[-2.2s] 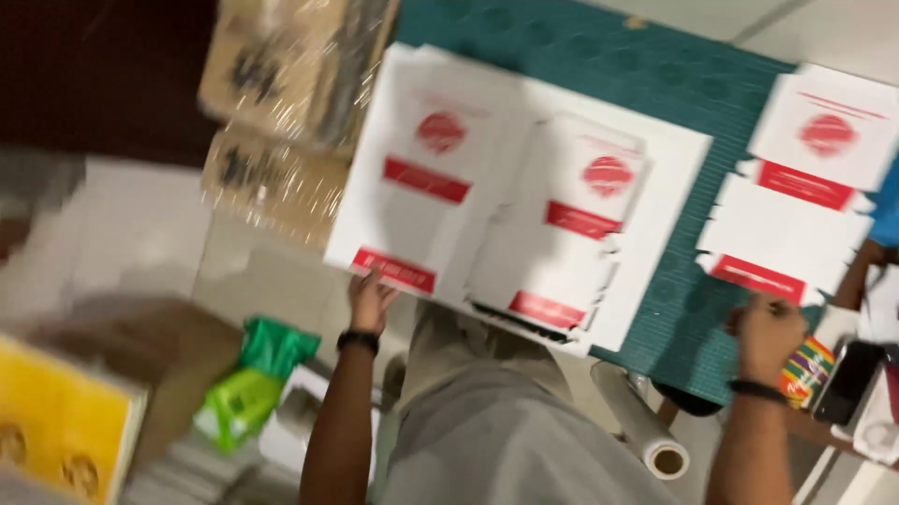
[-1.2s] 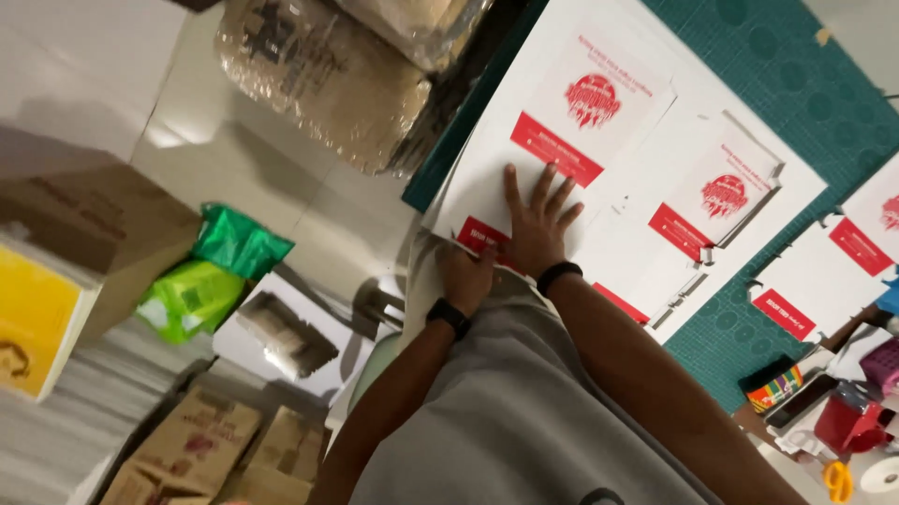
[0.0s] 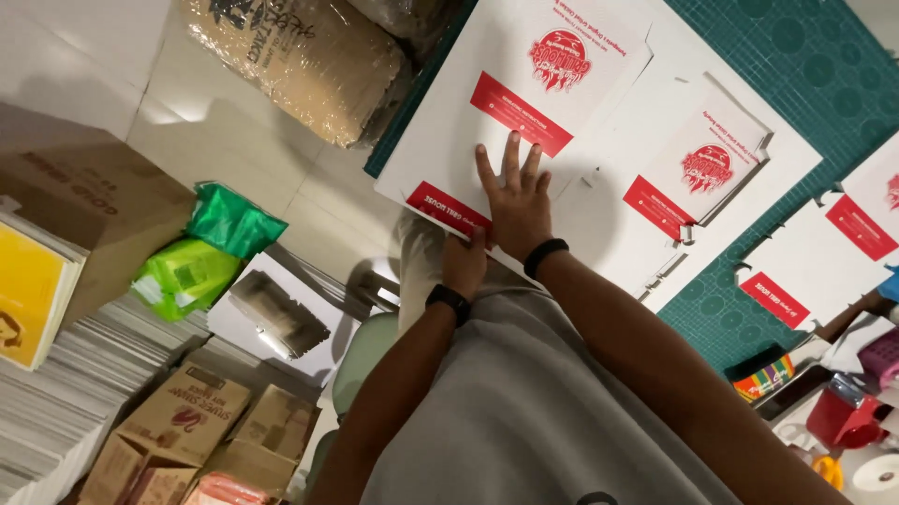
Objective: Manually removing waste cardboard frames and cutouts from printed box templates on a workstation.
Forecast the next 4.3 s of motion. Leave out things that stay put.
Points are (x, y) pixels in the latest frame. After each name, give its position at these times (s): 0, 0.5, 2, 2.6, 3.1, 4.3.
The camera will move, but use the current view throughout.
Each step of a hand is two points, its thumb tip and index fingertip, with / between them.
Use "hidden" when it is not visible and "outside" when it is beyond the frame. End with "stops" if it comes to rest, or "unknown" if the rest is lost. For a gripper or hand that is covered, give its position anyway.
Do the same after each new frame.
left hand: (478, 221)/(485, 235) (483, 233)/(485, 237) (420, 143)/(399, 145) (423, 140)/(393, 142) (413, 140)/(392, 141) (387, 166)/(361, 160)
right hand: (491, 229)/(480, 149) (498, 211)/(477, 144) (412, 137)/(419, 167) (410, 140)/(421, 167) (409, 148)/(419, 164) (507, 142)/(498, 153)

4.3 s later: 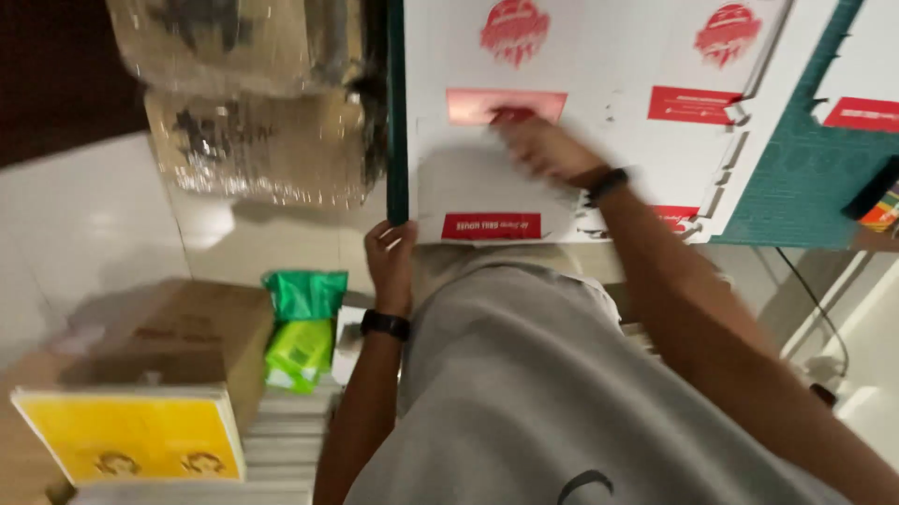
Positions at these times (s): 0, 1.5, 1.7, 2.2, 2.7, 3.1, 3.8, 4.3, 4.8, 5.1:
white die-cut cardboard sheet frames: (607, 101) (601, 100) (603, 102) (608, 92) (621, 87) (629, 76) (594, 99) (599, 94) (605, 84) (608, 82)
stack of red-and-white box templates: (506, 109) (506, 109) (506, 109) (506, 109) (517, 104) (515, 94) (505, 113) (517, 107) stops
stack of red-and-white box templates: (694, 107) (694, 107) (694, 107) (694, 107) (708, 107) (711, 96) (694, 111) (707, 95) stops
left hand: (414, 220)/(388, 221) (449, 233)/(426, 230) (449, 236)/(429, 239) (442, 227)/(437, 239) (450, 227)/(434, 241) (452, 231)/(426, 255) (447, 52)/(404, 56) (605, 9)/outside (572, 102)/outside (575, 103)/outside
right hand: (512, 142)/(508, 152) (434, 228)/(476, 223) (440, 226)/(476, 222) (447, 227)/(477, 219) (456, 223)/(479, 219) (446, 222)/(475, 225) (595, 11)/(621, 18) (606, 18)/(618, 26) outside/(597, 4) outside/(608, 45)

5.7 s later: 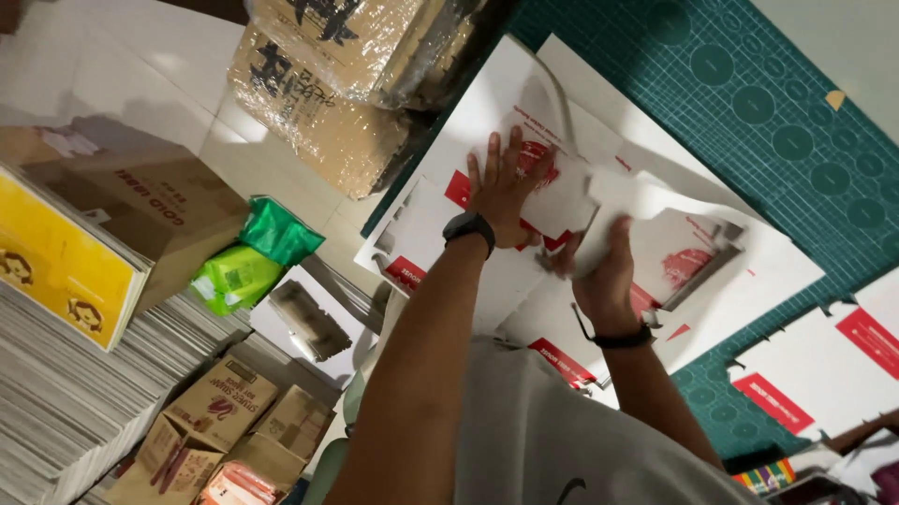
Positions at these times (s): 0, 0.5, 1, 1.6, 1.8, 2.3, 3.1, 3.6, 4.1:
white die-cut cardboard sheet frames: (579, 245) (580, 260) (601, 268) (571, 266) (569, 264) (559, 274) (549, 268) (559, 265) (561, 255)
stack of red-and-white box templates: (487, 210) (487, 210) (487, 210) (487, 210) (487, 210) (487, 210) (472, 229) stops
stack of red-and-white box templates: (642, 299) (642, 299) (642, 299) (642, 299) (642, 299) (642, 299) (634, 302) (620, 300) (620, 300)
left hand: (545, 240)/(552, 152) (561, 187)/(557, 150) (560, 196)/(542, 165) (522, 247)/(537, 216) (526, 246)/(539, 218) (496, 228)/(503, 208) (482, 127)/(472, 109) (475, 140)/(460, 121) (501, 158)/(486, 122)
right hand: (634, 217)/(575, 246) (628, 225)/(564, 235) (642, 285)/(615, 287) (627, 234)/(577, 219) (585, 306)/(537, 292) (599, 237)/(603, 221) (523, 186)/(535, 183) (476, 148)/(476, 163) (480, 123)/(479, 161)

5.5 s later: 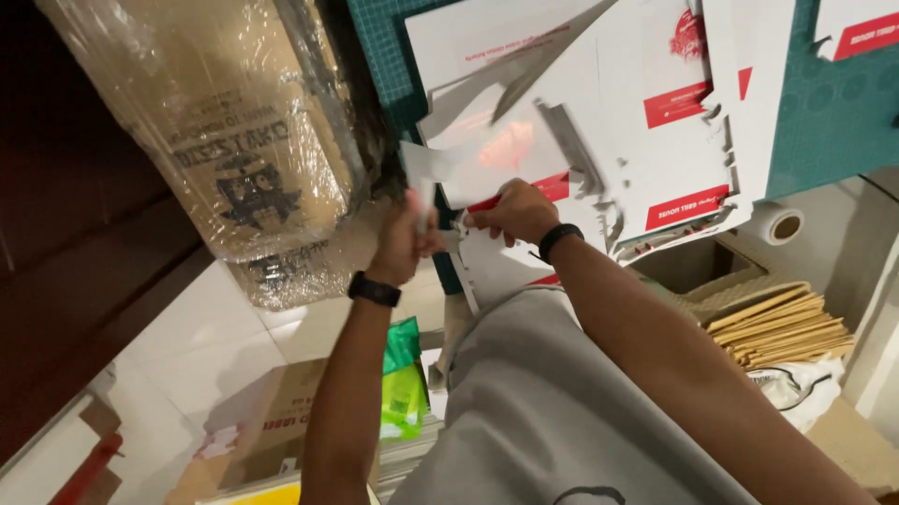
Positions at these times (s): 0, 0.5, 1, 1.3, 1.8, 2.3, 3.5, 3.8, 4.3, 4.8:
white die-cut cardboard sheet frames: (611, 147) (628, 156) (585, 151) (579, 150) (591, 153) (585, 150) (616, 152) (597, 150) (608, 158) (600, 164)
left hand: (413, 191)/(438, 223) (449, 206)/(490, 241) (577, 260)/(571, 197) (596, 280)/(569, 193) (590, 278)/(564, 192) (598, 275)/(564, 192) (584, 269)/(571, 196) (533, 245)/(518, 213) (466, 243)/(456, 201) (455, 234)/(453, 197)
right hand: (475, 226)/(487, 229) (481, 218)/(492, 231) (607, 278)/(585, 287) (610, 255)/(581, 278) (614, 251)/(594, 278) (609, 249)/(597, 285) (635, 272)/(626, 286) (629, 259)/(613, 293) (637, 255)/(612, 289) (635, 283)/(610, 302)

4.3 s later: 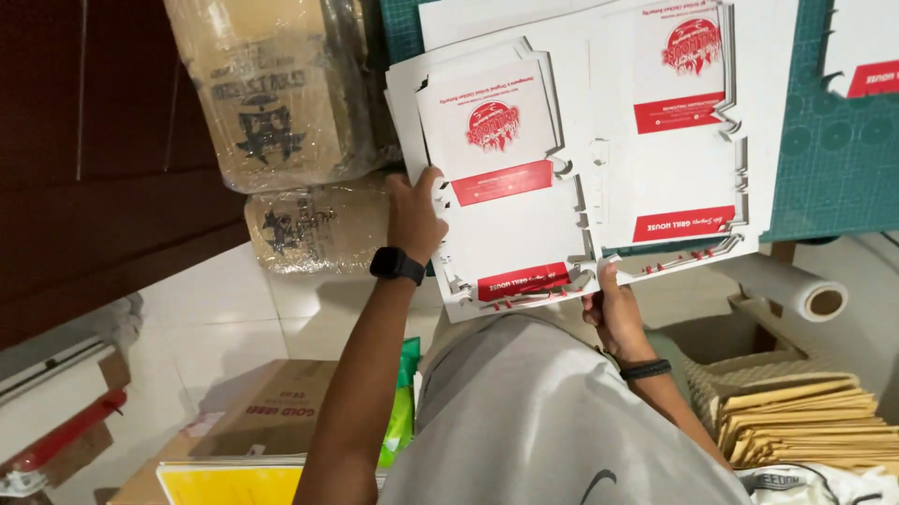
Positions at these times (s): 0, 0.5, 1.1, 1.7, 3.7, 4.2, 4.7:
white die-cut cardboard sheet frames: (587, 154) (580, 161) (586, 159) (656, 158) (861, 256) (493, 340) (322, 448)
left hand: (442, 221)/(437, 175) (433, 210)/(437, 174) (448, 214)/(449, 170) (586, 238)/(632, 174) (440, 372)/(452, 357) (405, 489)/(388, 464) outside
right hand: (612, 260)/(586, 296) (606, 288)/(582, 310) (723, 167)/(716, 105) (729, 145)/(715, 101) unknown

